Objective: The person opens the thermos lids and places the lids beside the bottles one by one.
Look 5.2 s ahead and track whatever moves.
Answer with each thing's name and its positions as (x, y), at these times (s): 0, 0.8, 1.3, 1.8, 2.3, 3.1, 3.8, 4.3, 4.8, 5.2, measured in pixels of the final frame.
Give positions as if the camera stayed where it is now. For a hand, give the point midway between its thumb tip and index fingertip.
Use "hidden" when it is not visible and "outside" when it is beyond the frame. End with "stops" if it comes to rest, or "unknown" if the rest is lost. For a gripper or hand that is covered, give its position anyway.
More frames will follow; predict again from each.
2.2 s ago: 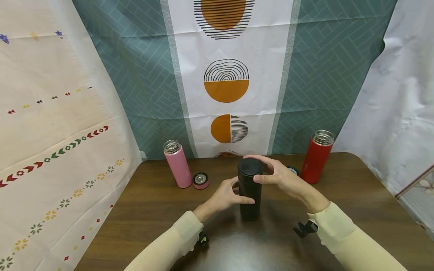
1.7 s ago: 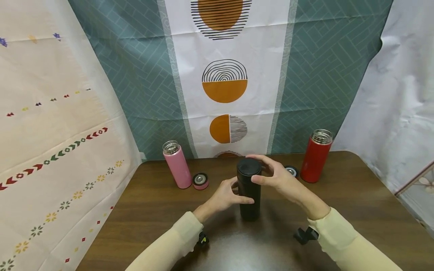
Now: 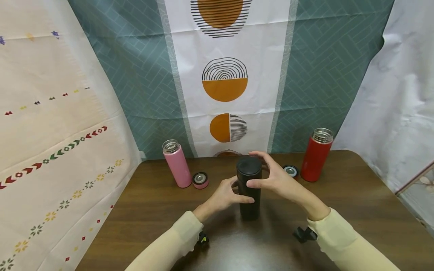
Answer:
black thermos lid: (249, 167) (249, 167) (249, 167) (249, 167) (249, 167) (250, 167) (249, 166) (250, 164) (254, 160) (258, 160)

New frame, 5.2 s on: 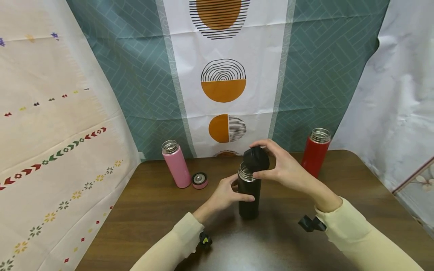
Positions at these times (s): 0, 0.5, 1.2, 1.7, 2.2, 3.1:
black thermos bottle: (249, 195) (242, 190) (217, 181) (189, 181) (176, 183) (165, 185)
black thermos lid: (256, 160) (264, 156) (254, 165) (237, 177) (214, 187) (193, 199)
left hand: (251, 185) (244, 179) (218, 173) (190, 173) (174, 173) (163, 175)
right hand: (249, 161) (254, 158) (252, 164) (233, 175) (211, 187) (191, 200)

